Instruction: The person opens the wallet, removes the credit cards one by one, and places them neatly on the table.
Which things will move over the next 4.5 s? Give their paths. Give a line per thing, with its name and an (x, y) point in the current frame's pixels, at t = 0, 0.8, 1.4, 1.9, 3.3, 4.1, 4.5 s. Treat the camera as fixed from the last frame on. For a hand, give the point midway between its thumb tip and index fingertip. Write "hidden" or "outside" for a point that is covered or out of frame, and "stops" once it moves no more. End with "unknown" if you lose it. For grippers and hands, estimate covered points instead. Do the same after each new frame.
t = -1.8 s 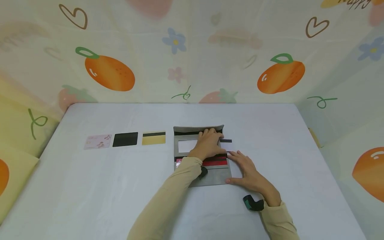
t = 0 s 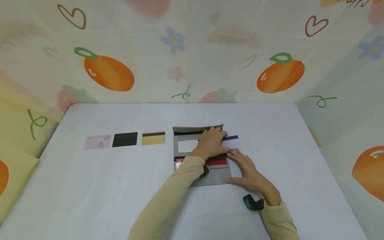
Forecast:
white card with black stripe: (229, 143) (228, 140) (215, 142) (203, 146) (165, 153) (153, 155) (154, 155)
left hand: (225, 141) (225, 139) (212, 141) (200, 146) (162, 153) (151, 155) (149, 154)
right hand: (223, 167) (222, 167) (220, 163) stops

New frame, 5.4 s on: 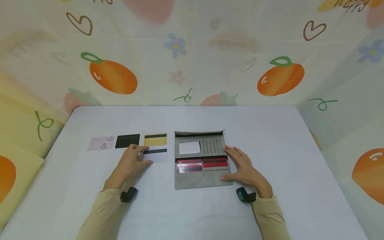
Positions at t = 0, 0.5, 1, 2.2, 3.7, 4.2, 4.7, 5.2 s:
left hand: (147, 154) (147, 155) (147, 155) (150, 153) (178, 163) stops

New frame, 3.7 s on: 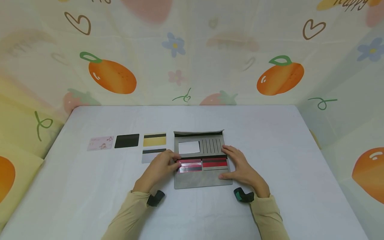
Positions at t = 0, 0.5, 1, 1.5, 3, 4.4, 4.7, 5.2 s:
red VIP card: (190, 161) (189, 161) (190, 161) (190, 160) (189, 158) (184, 151) (181, 151) (173, 151)
left hand: (178, 162) (177, 162) (177, 161) (178, 160) (178, 155) (173, 147) (170, 147) (161, 147)

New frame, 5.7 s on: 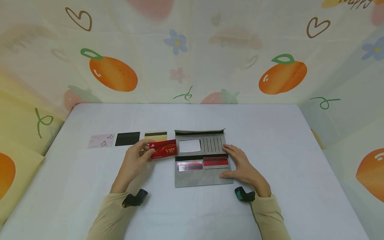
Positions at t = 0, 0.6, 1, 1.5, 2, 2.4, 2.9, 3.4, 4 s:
red VIP card: (163, 149) (150, 150) (140, 152) (132, 153) (126, 154) stops
left hand: (151, 146) (139, 145) (130, 147) (121, 147) (114, 149) (113, 151) stops

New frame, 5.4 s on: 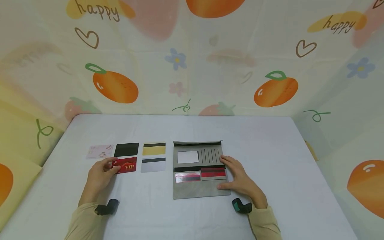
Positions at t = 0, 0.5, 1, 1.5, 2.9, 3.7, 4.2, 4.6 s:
left hand: (115, 162) (118, 163) (117, 162) (120, 160) (166, 171) (174, 173) stops

